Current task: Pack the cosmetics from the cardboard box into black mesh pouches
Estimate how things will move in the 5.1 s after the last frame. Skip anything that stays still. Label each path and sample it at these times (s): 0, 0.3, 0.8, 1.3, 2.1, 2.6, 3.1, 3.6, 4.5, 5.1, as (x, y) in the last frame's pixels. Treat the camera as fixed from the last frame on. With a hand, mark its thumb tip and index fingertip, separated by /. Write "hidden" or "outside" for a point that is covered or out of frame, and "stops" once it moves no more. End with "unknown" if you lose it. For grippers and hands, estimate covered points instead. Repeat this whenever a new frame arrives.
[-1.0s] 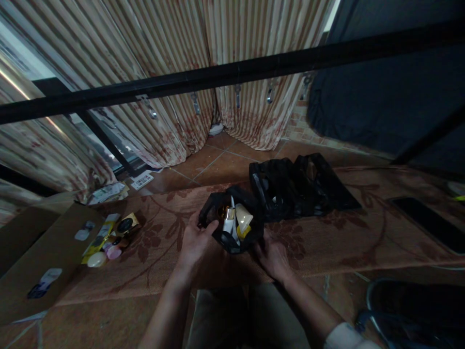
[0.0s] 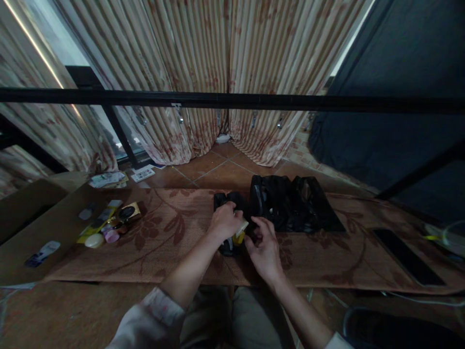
left hand: (240, 212)/(239, 208) (250, 204)/(248, 208) (248, 215)/(246, 215) (236, 207)/(238, 208) (223, 236)/(222, 225) (214, 229)/(214, 217) (208, 223)/(210, 213) (213, 231)/(212, 210) (233, 217)/(232, 218) (216, 221)/(216, 215)
right hand: (248, 236)/(251, 219) (250, 239)/(251, 224) (252, 238)/(251, 224) (244, 243)/(244, 227) (239, 243)/(239, 228) (242, 243)/(241, 228) (241, 244)/(241, 230) (240, 244)/(239, 230) (243, 242)/(245, 226) (248, 243)/(247, 229)

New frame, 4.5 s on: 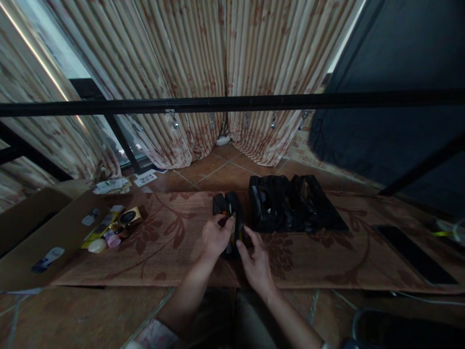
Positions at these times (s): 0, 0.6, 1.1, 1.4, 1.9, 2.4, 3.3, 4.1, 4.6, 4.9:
left hand: (231, 219)/(230, 220) (213, 223)/(214, 217) (201, 217)/(204, 213) (208, 203)/(207, 201) (216, 204)/(219, 198) (216, 201)/(218, 198) (225, 197)/(227, 196) (224, 193)/(228, 193) stops
right hand: (241, 243)/(243, 227) (246, 244)/(245, 230) (250, 219)/(248, 207) (227, 181)/(222, 181) (226, 197)/(220, 201) (223, 201)/(221, 204) (222, 185)/(220, 184) (225, 186)/(220, 186) (227, 181)/(221, 180) (226, 185)/(220, 186)

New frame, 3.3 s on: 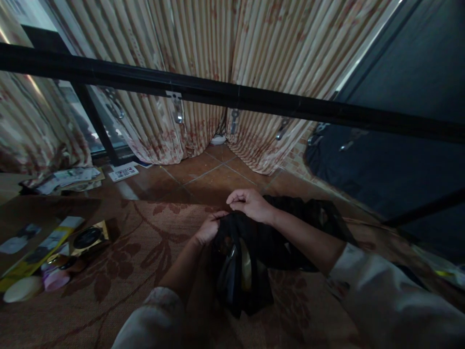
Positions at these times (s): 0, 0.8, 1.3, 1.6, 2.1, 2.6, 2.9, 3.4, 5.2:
black mesh pouch: (240, 264) (243, 266) (246, 270) (245, 265) (241, 259) (222, 246) (227, 251) (234, 256) (253, 235)
left hand: (232, 220)/(233, 218) (234, 218)/(236, 216) (232, 219)/(235, 214) (232, 217)/(231, 215) (223, 211)/(222, 211) (193, 266)/(194, 264) (190, 255)/(191, 246) (221, 238)/(225, 236) (231, 227)/(237, 219)
right hand: (232, 207)/(228, 205) (235, 208)/(228, 206) (239, 202)/(232, 201) (240, 210)/(231, 210) (264, 232)/(255, 224) (242, 287)/(238, 267) (249, 268)/(246, 250) (246, 257)/(240, 239) (269, 292)/(263, 273)

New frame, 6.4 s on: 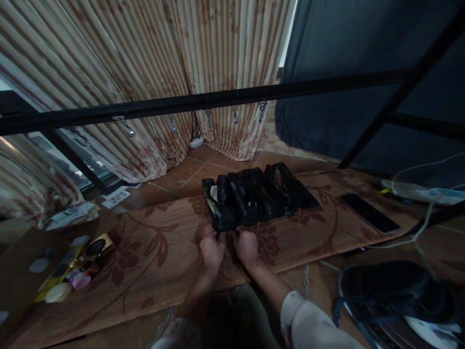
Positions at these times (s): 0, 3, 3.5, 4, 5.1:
black mesh pouch: hidden outside outside outside (176, 261)

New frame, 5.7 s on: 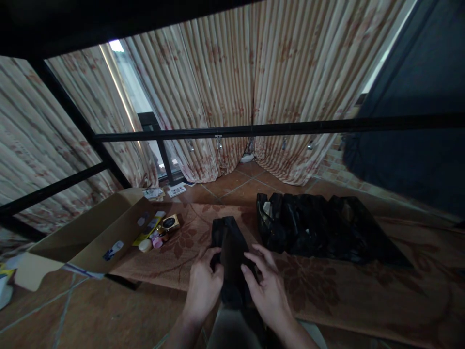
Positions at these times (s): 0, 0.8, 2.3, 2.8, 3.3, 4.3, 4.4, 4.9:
black mesh pouch: (232, 257) (230, 266) (235, 273) (223, 241) (229, 248) stops
round cream jar with gold base: (145, 245) (145, 245) (145, 245) (145, 245) (145, 245) (145, 247) (144, 249) (145, 256)
left hand: (216, 266)/(224, 251) (202, 271)/(208, 256) (215, 278)/(221, 260) (218, 256)/(225, 247) (205, 259)/(214, 250) (151, 252)/(142, 247) (148, 253)/(138, 244) (150, 254)/(142, 252)
right hand: (248, 269)/(244, 257) (240, 284)/(244, 291) (231, 304)/(230, 300) (223, 292)/(213, 263) (229, 283)/(228, 272) (230, 279)/(226, 281) stops

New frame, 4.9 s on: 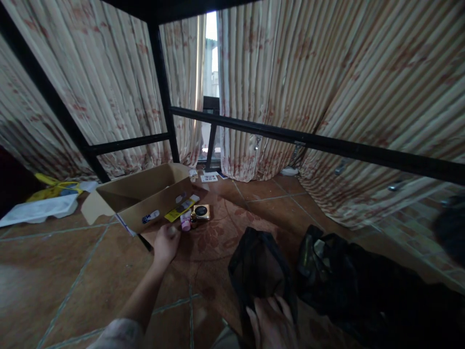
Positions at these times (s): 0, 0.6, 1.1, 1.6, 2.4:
black mesh pouch: (261, 271) (266, 275) (269, 277) stops
round cream jar with gold base: (173, 231) (203, 255) (225, 279) (243, 295) (259, 302)
left hand: (179, 231)/(172, 225) (197, 246)/(207, 243) (216, 263)/(227, 257) (245, 295)/(238, 258) (254, 299)/(249, 263)
right hand: (256, 306)/(249, 303) (255, 313)/(250, 311) (255, 316)/(252, 318) (254, 317)/(252, 317) (254, 315)/(250, 311)

